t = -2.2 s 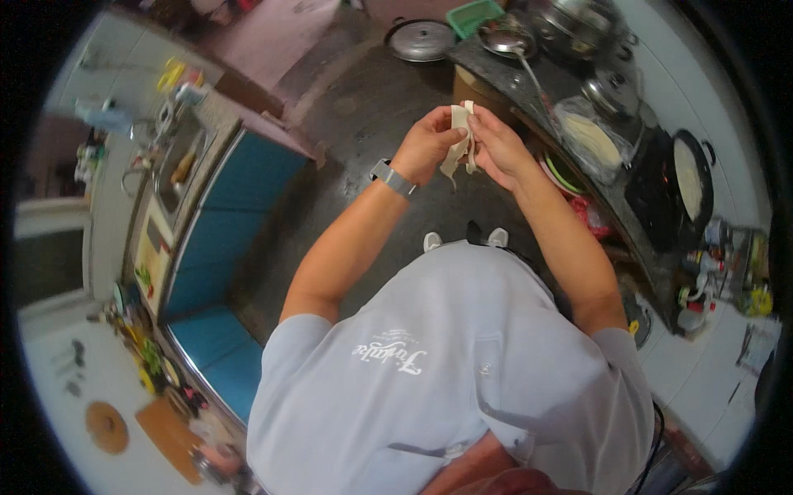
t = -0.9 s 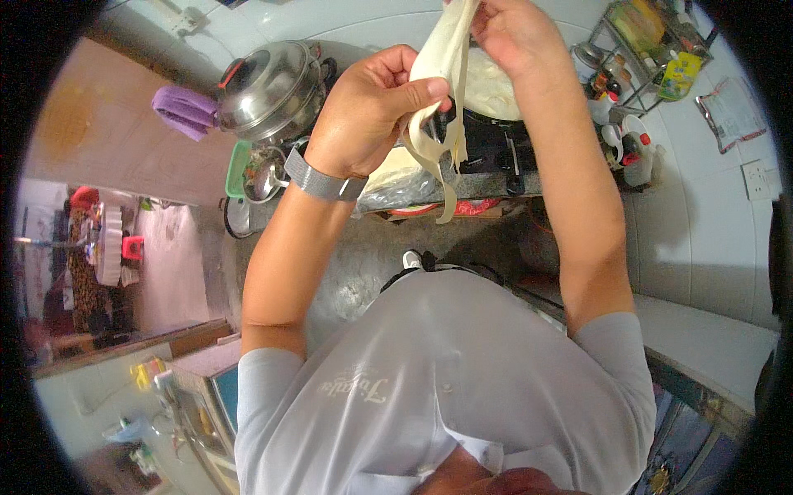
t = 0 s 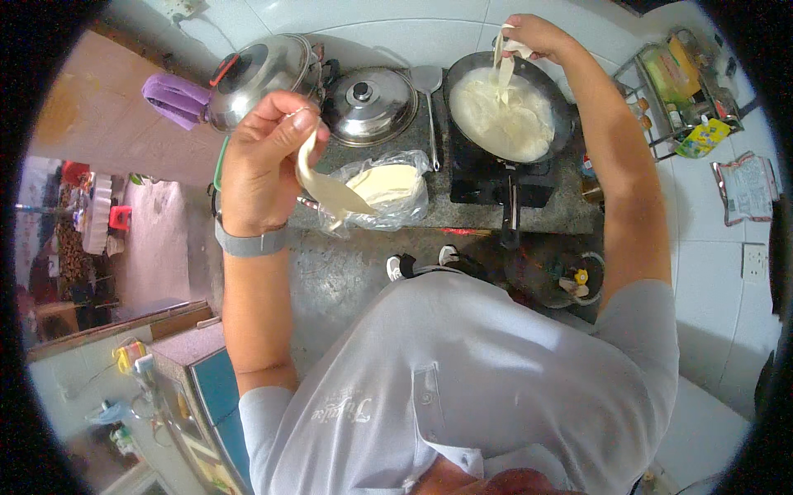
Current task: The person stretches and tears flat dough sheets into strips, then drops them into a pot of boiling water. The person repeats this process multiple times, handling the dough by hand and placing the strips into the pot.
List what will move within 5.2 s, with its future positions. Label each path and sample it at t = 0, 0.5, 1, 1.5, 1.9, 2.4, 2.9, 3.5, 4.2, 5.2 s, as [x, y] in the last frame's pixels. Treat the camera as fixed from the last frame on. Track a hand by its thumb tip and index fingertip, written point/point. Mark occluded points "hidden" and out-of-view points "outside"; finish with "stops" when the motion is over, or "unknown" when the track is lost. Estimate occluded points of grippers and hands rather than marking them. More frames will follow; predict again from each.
torn dough strips: [327, 188] [393, 124] [485, 95] [486, 88] [528, 95] [541, 73] [520, 117] hidden hidden hidden
left hand: [306, 110]/[307, 113] [379, 33]/[382, 37] outside [523, 17]/[518, 28] [561, 63]/[555, 65] [572, 32]/[565, 38] [498, 114]/[488, 113] [454, 97]/[446, 96] [348, 235]/[350, 244] [359, 233]/[365, 232]
right hand: [504, 34]/[505, 39] [503, 87]/[494, 74] [509, 7]/[507, 25] [552, 64]/[545, 60] [549, 94]/[546, 100] [558, 96]/[556, 101] [546, 117]/[546, 110] [532, 80]/[529, 68] [373, 209]/[366, 197] [371, 221]/[372, 211]

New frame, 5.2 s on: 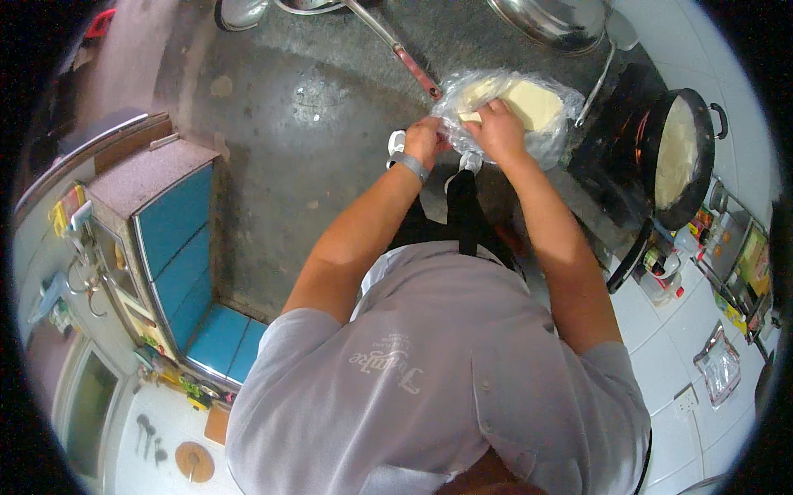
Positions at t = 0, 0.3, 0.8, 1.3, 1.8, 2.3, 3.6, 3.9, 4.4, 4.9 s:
flat oval dough sheet: [525, 104] [525, 104] [526, 104] [527, 105] [527, 104] [503, 108] [704, 141] [719, 232] [736, 221] [699, 181]
left hand: [439, 119]/[444, 120] [438, 115]/[446, 118] [441, 115]/[449, 120] [441, 117]/[448, 121] [440, 117]/[447, 121] [439, 119]/[444, 125] [477, 122]/[478, 98] [483, 82]/[482, 69] [713, 180]/[703, 150] [717, 154]/[712, 160]
right hand: [469, 121]/[476, 109] [464, 114]/[476, 108] [470, 111]/[479, 106] [467, 111]/[477, 111] [469, 108]/[475, 107] [537, 106]/[534, 103] [763, 202]/[751, 176] [765, 295]/[762, 268] [766, 260]/[760, 244] [745, 228]/[739, 216]

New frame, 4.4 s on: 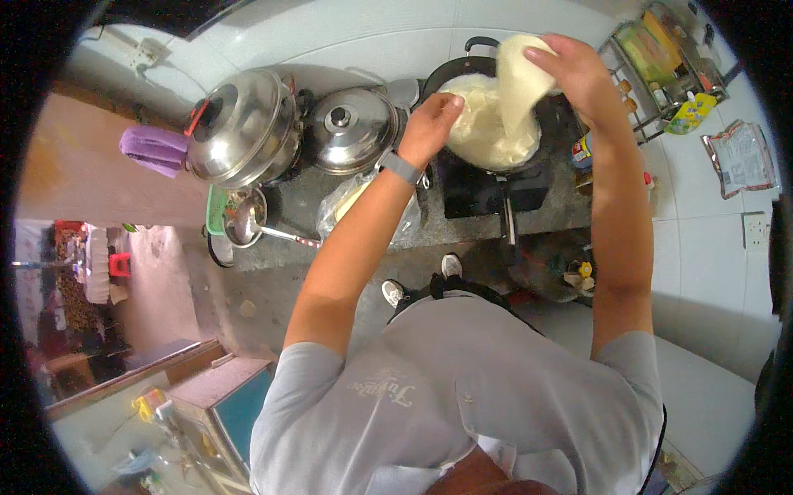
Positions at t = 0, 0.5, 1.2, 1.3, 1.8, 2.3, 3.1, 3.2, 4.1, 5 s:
flat oval dough sheet: [520, 82] [515, 104] [518, 87] [511, 96] [490, 110] [498, 122] [495, 121] [494, 116] [512, 70] [491, 117]
left hand: [459, 105]/[451, 98] [470, 79]/[479, 85] [490, 98]/[491, 103] [480, 103]/[480, 107] [459, 121]/[453, 121] [468, 132]/[453, 131] [462, 122]/[452, 119] [457, 117]/[447, 114] [462, 104]/[468, 106] [456, 107]/[450, 117]
right hand: [528, 49]/[524, 53] [557, 63]/[549, 67] [545, 46]/[538, 52] [541, 56]/[538, 62] [526, 88]/[524, 92] [533, 103]/[532, 107] [534, 103]/[530, 107] [536, 99]/[533, 101] [526, 37]/[524, 34] [520, 96]/[523, 91]

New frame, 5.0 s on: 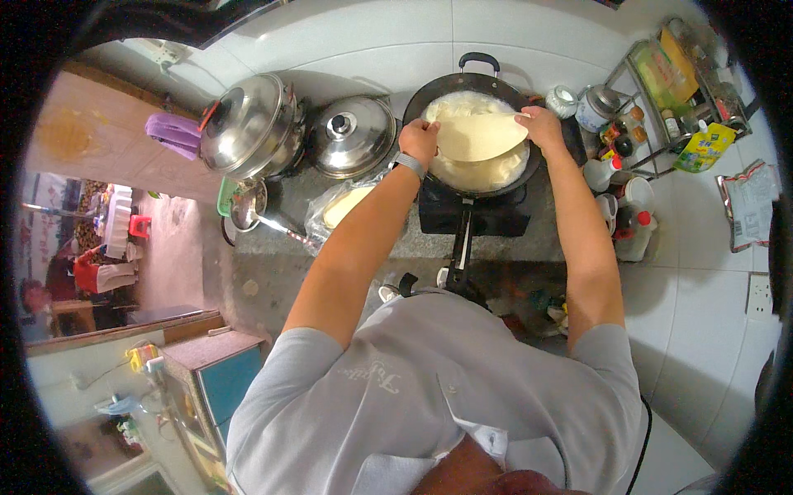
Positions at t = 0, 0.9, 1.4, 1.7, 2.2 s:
flat oval dough sheet: [480, 136] [458, 116] [481, 105] [489, 101] [484, 92]
left hand: [439, 124]/[433, 134] [420, 113]/[414, 119] [436, 86]/[434, 95] [455, 69]/[456, 77] [459, 55]/[466, 62]
right hand: [516, 116]/[522, 111] [496, 101]/[503, 97] [534, 93]/[521, 91] [547, 102]/[508, 85] [524, 121]/[482, 97]

